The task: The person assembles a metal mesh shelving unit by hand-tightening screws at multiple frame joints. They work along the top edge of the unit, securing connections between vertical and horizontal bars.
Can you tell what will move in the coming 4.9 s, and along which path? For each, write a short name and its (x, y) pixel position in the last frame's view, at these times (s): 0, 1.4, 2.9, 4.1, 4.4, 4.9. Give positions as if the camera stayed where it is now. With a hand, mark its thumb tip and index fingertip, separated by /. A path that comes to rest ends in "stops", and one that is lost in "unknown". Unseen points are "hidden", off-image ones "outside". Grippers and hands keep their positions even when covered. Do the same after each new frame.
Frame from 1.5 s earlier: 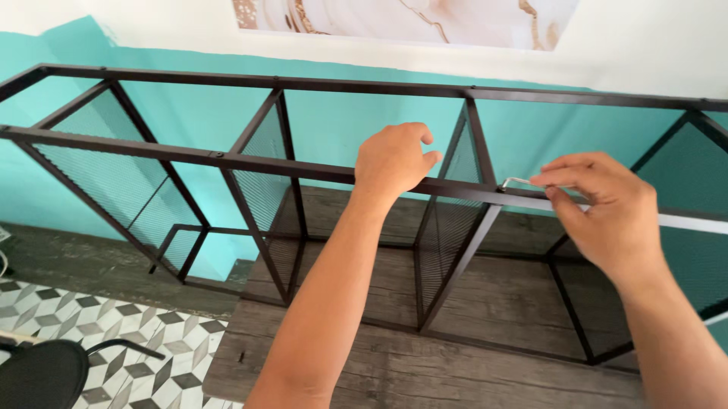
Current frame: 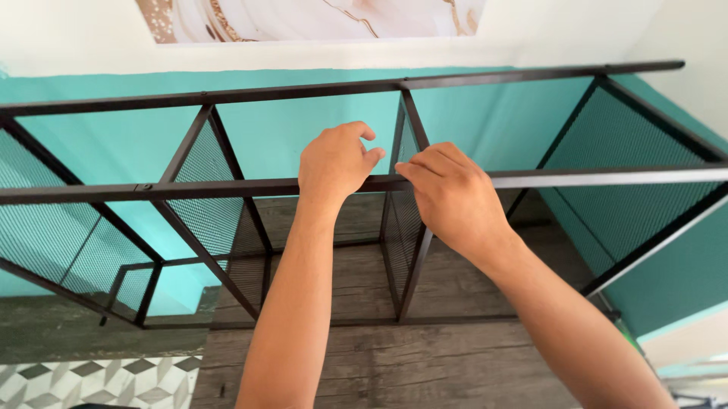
silver hex key: hidden (461, 149) hidden (433, 143) (407, 148) (422, 155)
right hand: (416, 178)/(402, 165) (477, 141)/(470, 137) (442, 190)/(446, 184) (426, 144)/(413, 145) (417, 148)/(399, 143) (407, 183)/(398, 168)

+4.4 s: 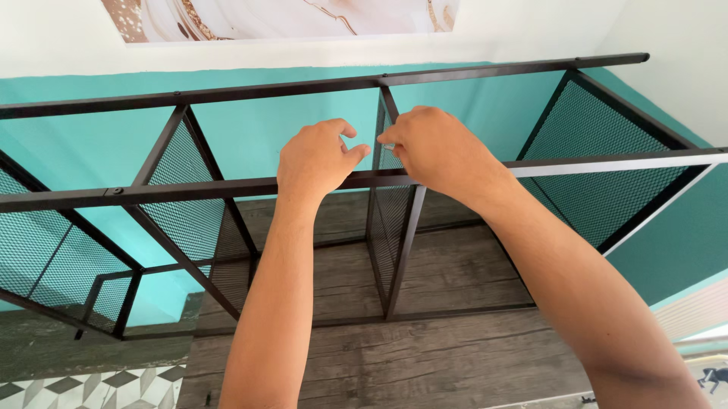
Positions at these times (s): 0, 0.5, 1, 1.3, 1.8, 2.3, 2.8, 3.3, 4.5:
silver hex key: (389, 147) (404, 154) (421, 162) (438, 157) (433, 149) (418, 145) (415, 149) (408, 153) (434, 168)
left hand: (365, 150)/(350, 138) (362, 149)/(346, 138) (366, 149)/(348, 139) (367, 151)/(351, 139) (396, 161)/(403, 142) (383, 147)/(409, 132) (375, 155)/(415, 137) (372, 148)/(389, 151) (375, 165)/(408, 151)
right hand: (400, 146)/(382, 142) (390, 181)/(381, 166) (424, 187)/(427, 176) (461, 162)/(456, 154) (447, 143)/(450, 139) (442, 151)/(421, 131) (455, 160)/(419, 115) (463, 169)/(439, 124) (439, 182)/(436, 126)

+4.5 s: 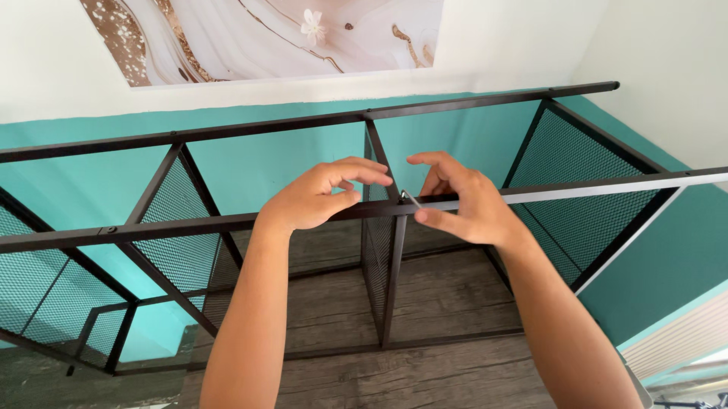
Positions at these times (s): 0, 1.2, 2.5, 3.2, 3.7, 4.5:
silver hex key: (412, 200) (416, 182) (390, 191) (408, 203) (428, 202) (419, 188)
left hand: (356, 197)/(387, 184) (369, 189)/(383, 167) (366, 188)/(375, 191) (403, 211)/(406, 206) (400, 206)/(412, 202) (373, 184)/(379, 178)
right hand: (416, 214)/(413, 160) (427, 179)/(428, 176) (449, 190)/(423, 165) (434, 202)/(425, 173) (423, 214)/(428, 171) (433, 183)/(440, 179)

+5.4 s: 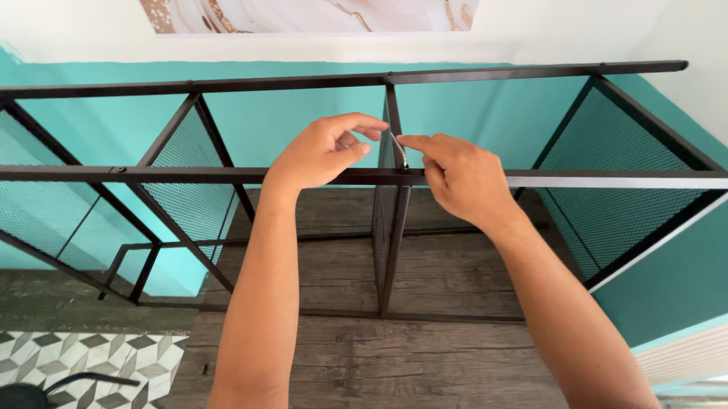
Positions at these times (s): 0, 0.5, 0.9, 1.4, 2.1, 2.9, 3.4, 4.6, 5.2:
silver hex key: (398, 148) (388, 147) (383, 159) (387, 167) (415, 166) (409, 150) (394, 146) (378, 159) (391, 177)
left hand: (369, 147)/(385, 127) (362, 145)/(376, 136) (348, 152)/(363, 158) (348, 173)/(382, 166) (355, 158)/(379, 140) (357, 154)/(376, 136) (359, 155)/(381, 126) (352, 156)/(359, 160) (353, 168)/(371, 158)
right hand: (431, 159)/(402, 138) (425, 159)/(398, 139) (439, 155)/(414, 134) (416, 191)/(400, 146) (425, 181)/(407, 165) (424, 146)/(433, 143) (424, 151)/(400, 133) (420, 148)/(399, 129) (423, 174)/(386, 160)

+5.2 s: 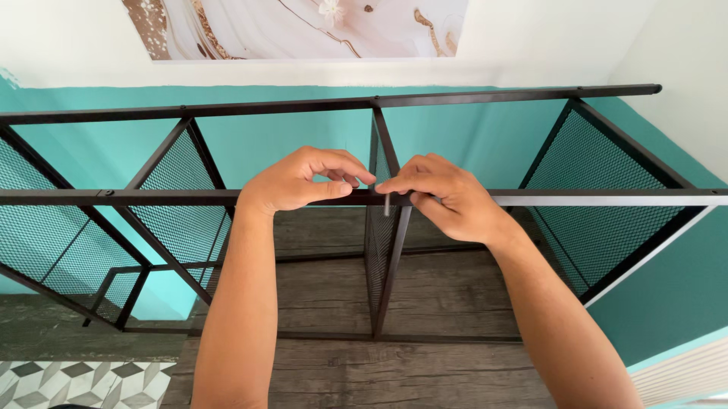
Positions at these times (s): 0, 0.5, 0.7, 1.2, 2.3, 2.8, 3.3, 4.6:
silver hex key: (387, 202) (403, 184) (409, 178) (396, 174) (436, 161) (450, 157) hidden hidden
small black screw: (390, 191) (389, 192) (391, 190) (388, 186) (385, 173) (281, 282) (192, 379) (188, 387)
left hand: (349, 192)/(367, 183) (352, 187)/(370, 174) (354, 185)/(371, 173) (380, 192)/(384, 182) (380, 176)/(375, 171) (275, 285)/(273, 276) (187, 383)/(186, 375) (186, 397)/(181, 384)
right hand: (417, 199)/(382, 186) (410, 186)/(398, 189) (408, 181)/(403, 179) (410, 170)/(403, 167) (449, 162)/(439, 150) (467, 157)/(459, 145) (482, 243)/(468, 235) (224, 405)/(220, 403)

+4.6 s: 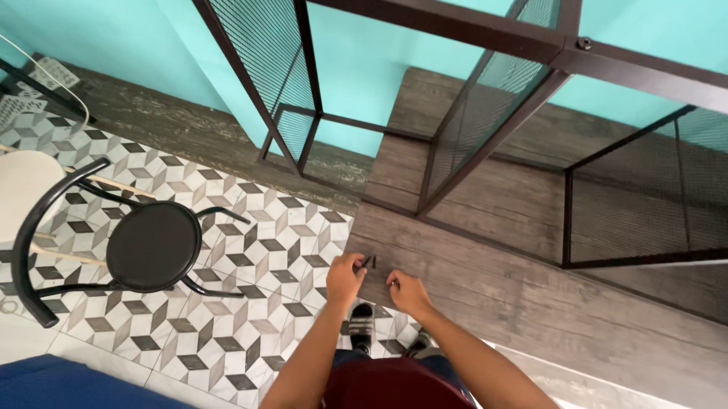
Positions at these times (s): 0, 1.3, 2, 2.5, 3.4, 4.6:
silver hex key: hidden (387, 275) (438, 309) (492, 306) hidden outside
left hand: (366, 272)/(361, 259) (372, 275)/(369, 268) (362, 274)/(363, 262) (432, 274)/(436, 264) (565, 122)/(550, 88) (573, 132)/(549, 97)
right hand: (393, 286)/(388, 282) (380, 275)/(385, 268) (430, 315)/(429, 308) (481, 306)/(482, 303) outside outside

